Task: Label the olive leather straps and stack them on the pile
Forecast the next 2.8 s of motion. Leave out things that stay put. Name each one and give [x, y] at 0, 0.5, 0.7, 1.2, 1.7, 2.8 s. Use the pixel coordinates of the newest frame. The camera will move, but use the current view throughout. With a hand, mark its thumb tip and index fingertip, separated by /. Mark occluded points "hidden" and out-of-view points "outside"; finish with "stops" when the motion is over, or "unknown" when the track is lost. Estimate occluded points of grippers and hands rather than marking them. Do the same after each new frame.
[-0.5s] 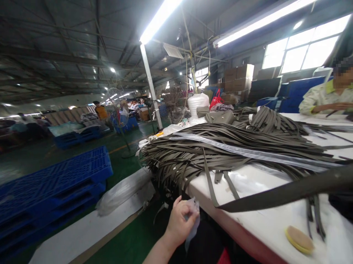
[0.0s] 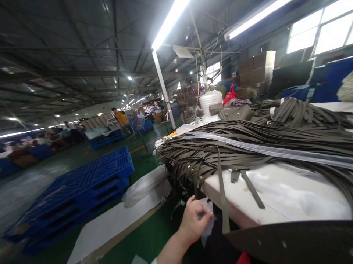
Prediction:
olive leather strap: hidden [277, 236] [282, 224] [258, 208] [260, 214] [259, 214]
long clear plastic sleeve: [207, 220] [208, 211] [211, 216] [214, 241] [207, 243] [213, 251]
left hand: [210, 217]/[211, 221] [214, 213]/[212, 220] [218, 218]/[218, 223] [218, 253]/[216, 258] [212, 256]/[213, 259] outside

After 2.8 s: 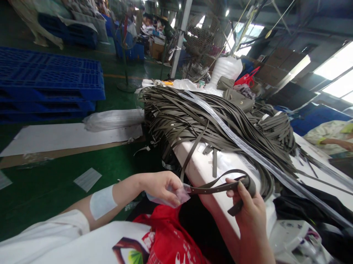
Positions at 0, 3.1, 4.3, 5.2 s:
olive leather strap: [229, 186] hidden [229, 186] [205, 185]
long clear plastic sleeve: [178, 195] [195, 190] [189, 180] [178, 185]
left hand: [182, 208]/[178, 206] [193, 203]/[190, 204] [190, 182]/[183, 192] [178, 179]/[182, 181]

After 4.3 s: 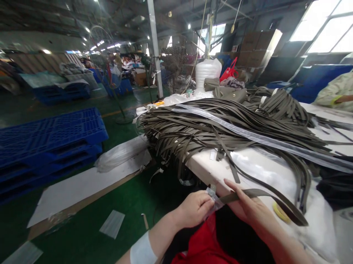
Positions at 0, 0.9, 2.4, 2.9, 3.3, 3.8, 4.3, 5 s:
olive leather strap: [259, 193] [231, 199] [228, 185] [226, 188] [223, 190] [233, 197] [225, 197] [236, 195]
long clear plastic sleeve: [213, 199] [203, 208] [203, 200] [203, 204] [208, 200] [206, 207] [212, 203] [207, 207]
left hand: [214, 201]/[211, 215] [201, 201]/[205, 201] [201, 191]/[202, 206] [201, 194]/[200, 208] [204, 191]/[203, 204] [206, 198]/[203, 214] [209, 194]/[211, 208] [208, 200]/[205, 217]
right hand: [234, 189]/[223, 185] [214, 201]/[211, 197] [214, 180]/[214, 189] [228, 172]/[229, 181] unknown

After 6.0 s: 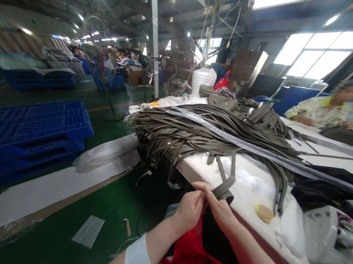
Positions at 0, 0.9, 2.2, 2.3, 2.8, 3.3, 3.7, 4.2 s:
olive leather strap: [222, 189] [225, 192] outside outside outside outside [352, 139] [284, 173]
long clear plastic sleeve: [203, 208] [205, 207] [293, 169] [303, 170] [340, 176] [322, 174] [246, 202] [266, 186]
left hand: [206, 193]/[205, 210] [207, 194]/[204, 211] [317, 151]/[291, 172] [328, 153]/[296, 173] outside/[328, 181] outside/[315, 175] outside/[321, 153] outside
right hand: [206, 187]/[198, 188] [208, 187]/[198, 186] [312, 138]/[260, 146] [348, 130]/[284, 139] outside/[337, 130] outside unknown

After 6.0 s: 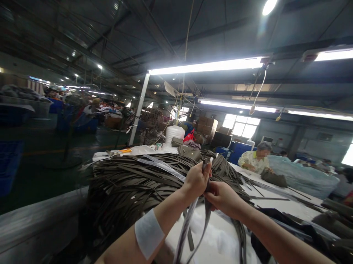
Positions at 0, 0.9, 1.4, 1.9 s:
olive leather strap: [189, 220] [206, 184] [211, 175] hidden
long clear plastic sleeve: [186, 227] [206, 185] [211, 175] hidden

